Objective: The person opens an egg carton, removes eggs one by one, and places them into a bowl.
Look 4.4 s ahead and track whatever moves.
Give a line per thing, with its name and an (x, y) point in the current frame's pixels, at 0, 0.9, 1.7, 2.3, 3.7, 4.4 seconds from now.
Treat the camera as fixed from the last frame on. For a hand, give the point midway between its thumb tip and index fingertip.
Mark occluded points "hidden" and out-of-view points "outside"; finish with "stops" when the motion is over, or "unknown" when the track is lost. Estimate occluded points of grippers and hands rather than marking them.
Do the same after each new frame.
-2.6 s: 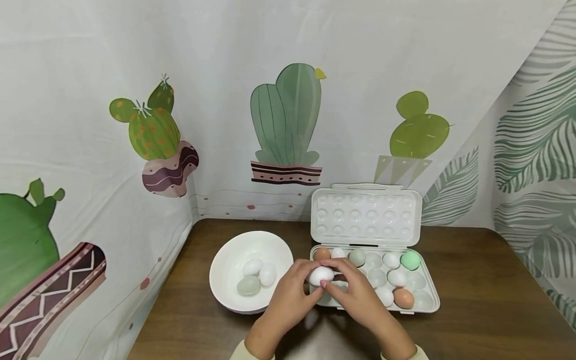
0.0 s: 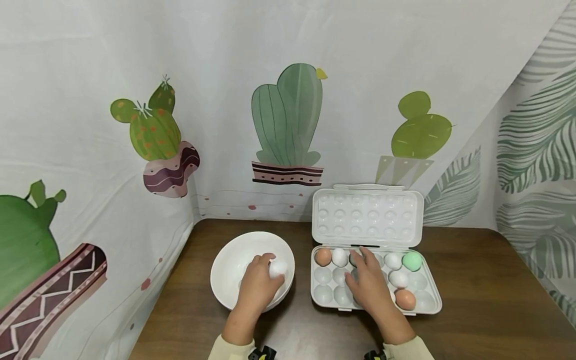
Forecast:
white egg: (277, 267) (280, 269) (280, 272) (278, 271) (272, 282) (272, 282)
grey-green egg: (356, 258) (355, 258) (355, 259) (355, 259) (353, 250) (333, 258)
left hand: (272, 266) (273, 270) (272, 273) (272, 269) (275, 264) (298, 259)
right hand: (342, 260) (349, 257) (348, 255) (349, 254) (342, 246) (324, 255)

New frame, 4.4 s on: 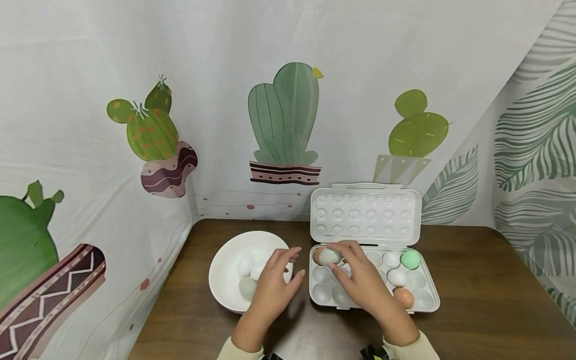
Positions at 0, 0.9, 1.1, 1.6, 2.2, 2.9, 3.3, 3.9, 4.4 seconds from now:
grey-green egg: (329, 257) (312, 269) (312, 268) (310, 269) (299, 261) (286, 256) (279, 257) (278, 259) (279, 263)
left hand: (296, 259) (309, 267) (309, 267) (308, 267) (296, 259) (283, 254) (275, 255) (273, 258) (273, 262)
right hand: (322, 254) (305, 264) (304, 265) (304, 264) (318, 253) (325, 253) (325, 254) (324, 257) (324, 259)

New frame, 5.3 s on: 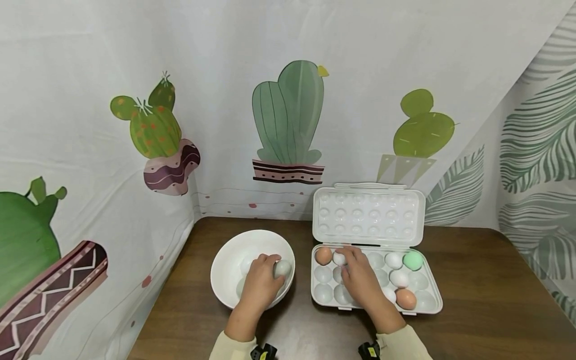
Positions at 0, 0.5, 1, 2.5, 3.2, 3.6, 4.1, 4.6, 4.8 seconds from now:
white egg: (339, 257) (339, 257) (340, 257) (340, 257) (340, 254) (337, 250) (330, 254) (320, 261) (316, 265)
left hand: (275, 267) (275, 269) (274, 269) (274, 271) (275, 265) (282, 260) (294, 257) (306, 263) (309, 264)
right hand: (334, 258) (333, 257) (332, 258) (333, 256) (333, 251) (330, 250) (324, 253) (313, 259) (310, 264)

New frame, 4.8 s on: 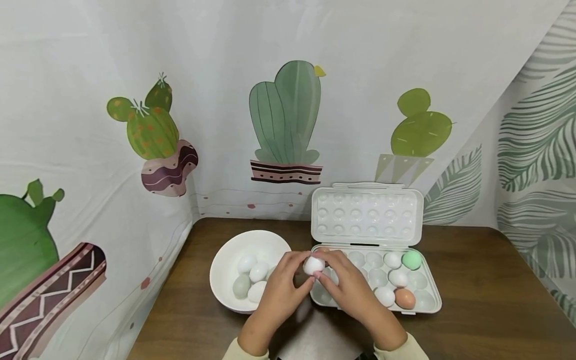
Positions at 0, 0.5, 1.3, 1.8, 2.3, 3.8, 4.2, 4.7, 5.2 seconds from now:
white egg: (314, 265) (310, 267) (301, 263) (294, 261) (282, 259) (280, 276) stops
left hand: (307, 264) (308, 266) (298, 262) (290, 259) (279, 258) (274, 276) (274, 277) stops

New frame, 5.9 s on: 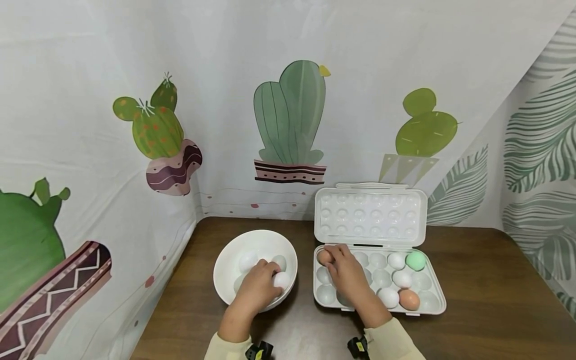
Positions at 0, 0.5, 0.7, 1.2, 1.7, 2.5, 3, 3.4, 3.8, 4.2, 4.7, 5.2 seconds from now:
brown egg: (325, 257) (326, 257) (328, 256) (329, 252) (319, 255) (314, 266) (312, 269) (305, 266) (296, 261) (286, 263) (279, 268) (276, 276)
left hand: (274, 281) (276, 276) (277, 269) (283, 261) (293, 259) (306, 268) (309, 269) (302, 266) (292, 261) (282, 261) (275, 266) (271, 274)
right hand: (319, 255) (321, 253) (321, 253) (322, 250) (314, 254) (309, 264) (306, 267) (313, 267) (322, 270) (339, 276) (355, 284) (368, 288)

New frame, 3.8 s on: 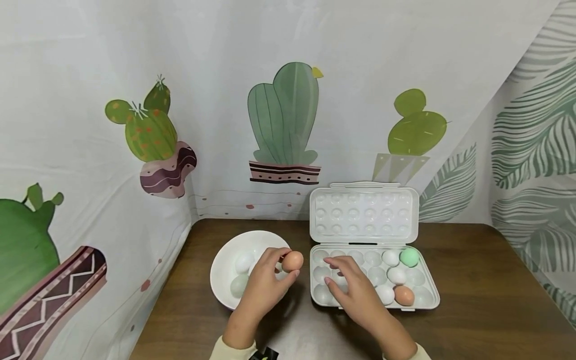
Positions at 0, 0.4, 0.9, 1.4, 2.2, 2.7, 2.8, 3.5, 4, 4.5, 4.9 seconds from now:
brown egg: (292, 261) (283, 262) (276, 268) (273, 276) (273, 286) (274, 288) (274, 288) (276, 286) (276, 284) (276, 284) hidden
left hand: (289, 261) (279, 261) (272, 267) (268, 274) (267, 285) (262, 285) (262, 285) (267, 284) (268, 281) (268, 282) (270, 270)
right hand: (318, 269) (335, 275) (351, 281) (364, 285) stops

